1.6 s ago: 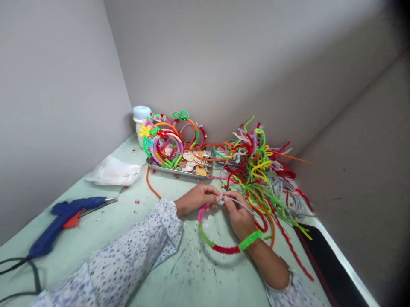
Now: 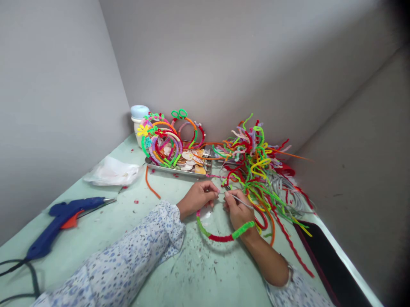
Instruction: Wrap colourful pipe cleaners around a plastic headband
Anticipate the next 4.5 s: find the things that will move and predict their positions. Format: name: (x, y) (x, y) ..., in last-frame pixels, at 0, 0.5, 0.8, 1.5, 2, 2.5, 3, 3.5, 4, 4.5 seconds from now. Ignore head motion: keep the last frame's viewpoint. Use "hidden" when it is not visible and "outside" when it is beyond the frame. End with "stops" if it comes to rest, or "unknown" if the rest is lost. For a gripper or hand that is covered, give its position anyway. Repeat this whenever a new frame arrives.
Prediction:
multicoloured wrapped headband: (208, 235) (210, 235) (215, 233) (215, 241) (217, 239) (217, 238) (218, 239) (219, 241) stops

